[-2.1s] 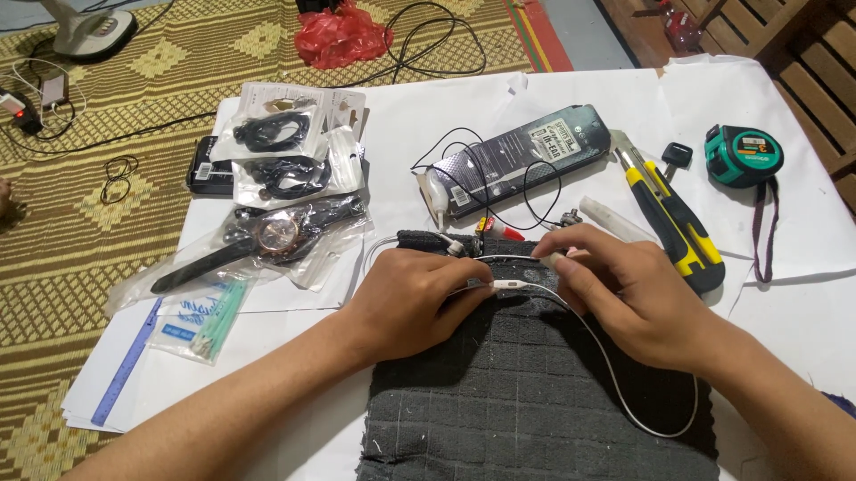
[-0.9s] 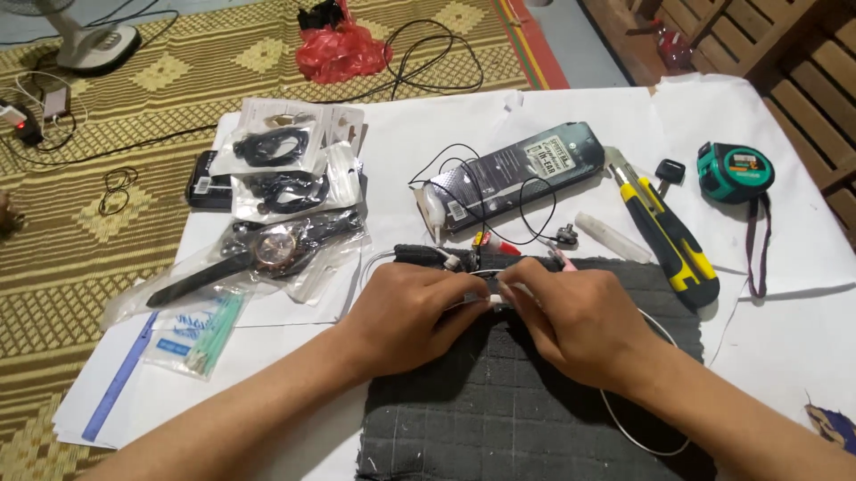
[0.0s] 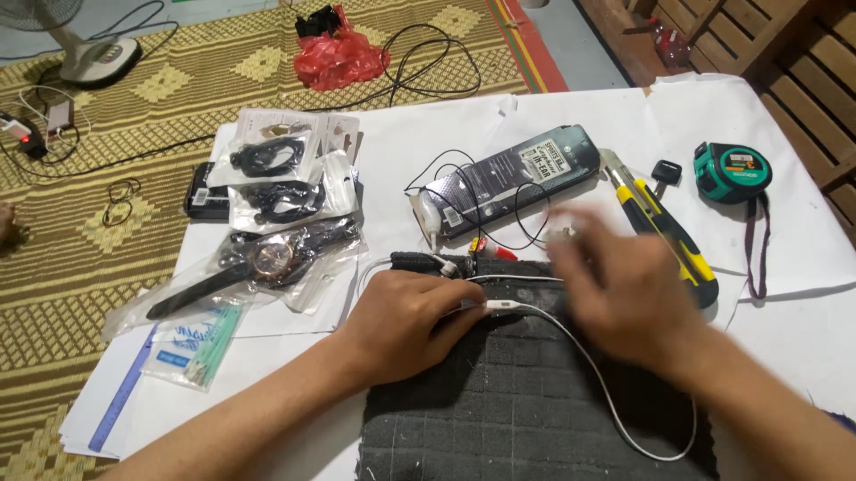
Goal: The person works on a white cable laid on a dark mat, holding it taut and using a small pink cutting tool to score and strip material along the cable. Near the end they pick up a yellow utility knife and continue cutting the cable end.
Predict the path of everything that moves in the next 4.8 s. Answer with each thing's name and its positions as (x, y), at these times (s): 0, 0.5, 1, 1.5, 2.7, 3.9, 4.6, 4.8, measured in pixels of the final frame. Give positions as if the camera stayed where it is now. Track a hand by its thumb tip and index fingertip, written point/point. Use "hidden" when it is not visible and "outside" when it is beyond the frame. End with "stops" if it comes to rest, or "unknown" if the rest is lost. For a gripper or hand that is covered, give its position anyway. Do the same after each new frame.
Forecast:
white earphone cable: (508, 306) (506, 302) (503, 293) (494, 291) (497, 276) (496, 284) (489, 290) (488, 291)
pink craft knife: (573, 277) (580, 283) (558, 358) (531, 329) (510, 317) (508, 315) (521, 319) (528, 325)
clear plastic knife cap: (562, 238) (590, 208) stops
left hand: (477, 309)/(473, 306) (479, 306)/(477, 304) (476, 304)/(453, 319) stops
right hand: (556, 247)/(553, 224) (559, 290)/(589, 267) (543, 359)/(555, 347) (515, 335)/(528, 329) (519, 334)/(519, 301) (515, 331)/(515, 301) (520, 333)/(519, 296) (523, 333)/(523, 299)

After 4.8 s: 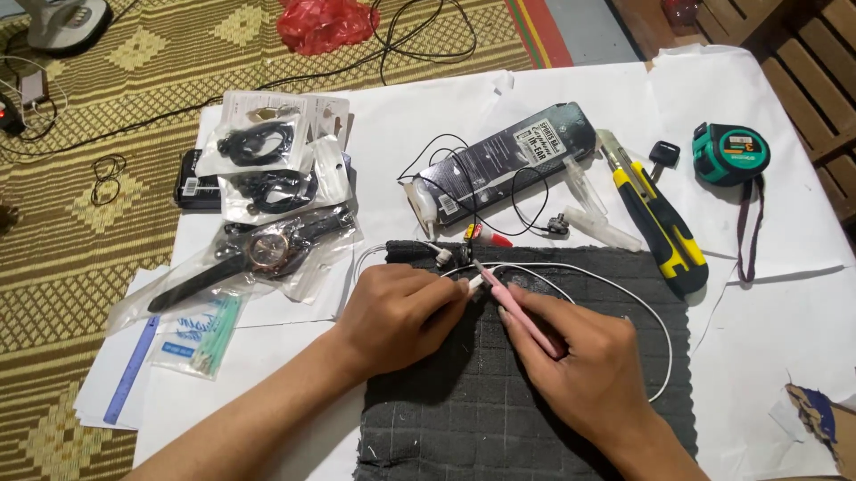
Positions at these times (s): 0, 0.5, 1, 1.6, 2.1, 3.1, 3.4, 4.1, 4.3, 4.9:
pink craft knife: (516, 313) (516, 326) (513, 317) (509, 326) (514, 321) (516, 330) (519, 331) (518, 328) (511, 332) (512, 334)
left hand: (462, 291)/(446, 306) (464, 294)/(454, 303) (465, 293)/(462, 289) (464, 304)/(449, 312) (462, 308)/(449, 314) (457, 295)/(451, 297) (457, 297)/(450, 301) (460, 299)/(446, 305) (461, 297)/(446, 305) (454, 291)/(447, 299)
right hand: (511, 320)/(512, 288) (503, 328)/(502, 303) (500, 327)/(502, 304) (497, 334)/(501, 316) (505, 331)/(507, 316) (500, 334)/(506, 317) (502, 330)/(508, 321) (502, 323)/(510, 315) (493, 328)/(499, 318) (497, 332)/(502, 320)

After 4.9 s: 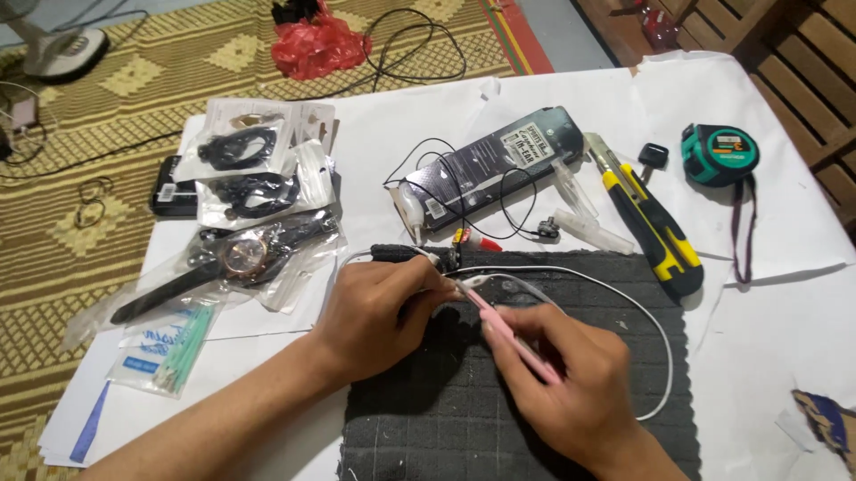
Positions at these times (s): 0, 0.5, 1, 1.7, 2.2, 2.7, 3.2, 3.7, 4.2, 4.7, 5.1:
pink craft knife: (511, 337) (512, 336) (519, 335) (520, 346) (530, 344) (527, 336) (527, 334) (524, 338) (531, 329) (525, 325) (526, 319)
left hand: (444, 291)/(435, 297) (441, 292)/(438, 291) (435, 291)/(437, 291) (446, 298)/(450, 299) (440, 294)/(445, 304) (457, 284)/(444, 286) (464, 293)/(449, 300) (464, 292)/(448, 302) (462, 291)/(448, 303) (467, 306)/(453, 314) (467, 305)/(450, 321)
right hand: (493, 335)/(499, 321) (495, 332)/(500, 319) (502, 330)/(510, 323) (502, 339)/(509, 336) (510, 338)/(516, 335) (506, 334)/(510, 323) (507, 334)/(508, 323) (502, 339)/(506, 324) (513, 325)/(523, 313) (505, 332)/(518, 312) (515, 320)/(515, 310)

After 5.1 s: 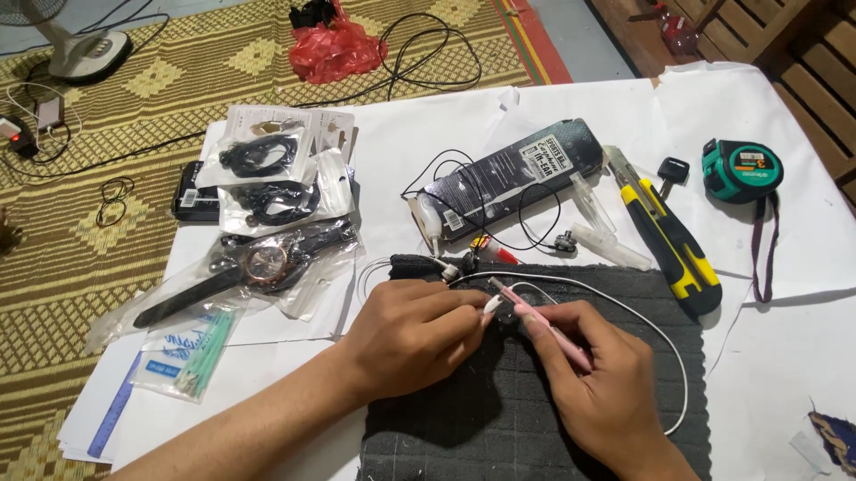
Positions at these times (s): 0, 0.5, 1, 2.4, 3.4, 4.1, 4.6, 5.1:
pink craft knife: (543, 327) (528, 333) (537, 333) (541, 333) (526, 312) (521, 327) (539, 325) (574, 212)
left hand: (484, 313)/(467, 328) (480, 315)/(462, 325) (480, 311)/(463, 327) (476, 311)/(466, 314) (479, 312)/(466, 319) (474, 313)/(460, 319) (477, 315)/(459, 328) (477, 307)/(467, 303)
right hand: (531, 328)/(531, 319) (519, 345)/(524, 322) (533, 333)/(546, 322) (532, 328)/(542, 318) (530, 330)/(536, 317) (525, 347)/(531, 324) (536, 343)/(542, 319) (608, 249)/(620, 209)

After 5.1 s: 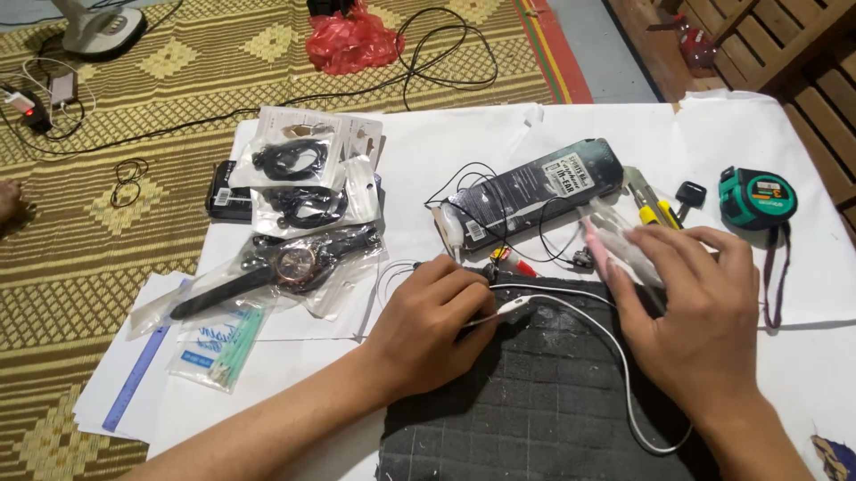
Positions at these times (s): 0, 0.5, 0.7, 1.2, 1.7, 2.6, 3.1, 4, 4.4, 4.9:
clear plastic knife cap: (611, 224) (611, 224) (611, 224) (611, 224) (611, 224) (633, 256) (643, 270) (631, 209) (654, 201) (654, 201)
translucent white plastic tube: (634, 259) (634, 259) (630, 247) (713, 225) (628, 241) stops
left hand: (493, 318)/(485, 316) (507, 310)/(488, 315) (505, 308)/(494, 311) (503, 309)/(496, 315) (503, 313)/(491, 324) (503, 315)/(493, 324) (510, 318)/(497, 327) (510, 314)/(500, 322) (503, 312)/(505, 315) (503, 305)/(500, 313)
right hand: (618, 270)/(632, 234) (617, 254)/(637, 226) (614, 252)/(635, 237) (735, 220)/(732, 195) (631, 238)/(642, 203) (651, 208)/(657, 193) (666, 247)/(641, 242) (630, 224)/(650, 188) (581, 278)/(594, 260) (595, 276)/(605, 253)

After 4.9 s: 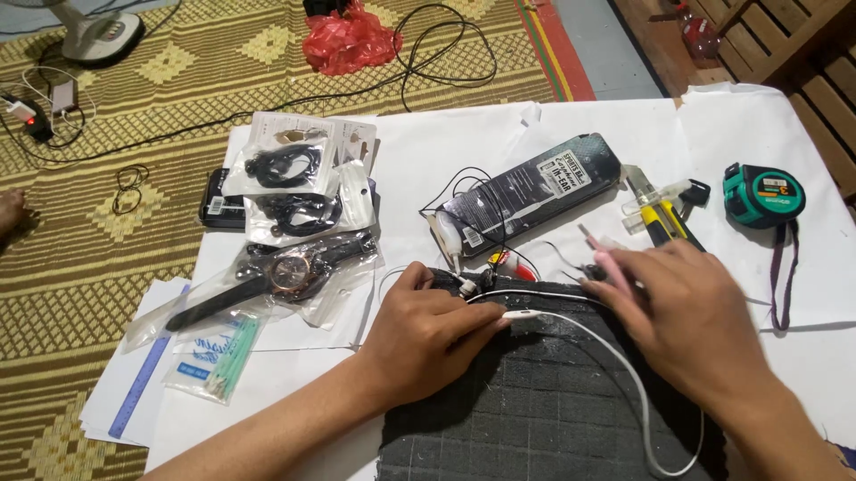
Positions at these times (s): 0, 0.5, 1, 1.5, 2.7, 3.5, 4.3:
white earphone cable: (522, 315) (520, 313) (517, 314) (512, 320) (513, 321) (522, 316) (535, 296)
pink craft knife: (610, 267) (580, 364) (550, 368) (550, 356) (558, 349) (582, 342) (686, 405)
left hand: (501, 316)/(499, 324) (498, 321)/(496, 327) (497, 326)/(496, 331) (497, 329)/(494, 336) (495, 331)/(485, 350) (497, 322)/(495, 329) (445, 298)/(426, 313)
right hand: (597, 283)/(608, 258) (574, 367)/(580, 348) (533, 370)/(539, 343) (542, 359)/(541, 346) (546, 354)/(556, 346) (567, 337)/(580, 326) (653, 324)/(671, 347)

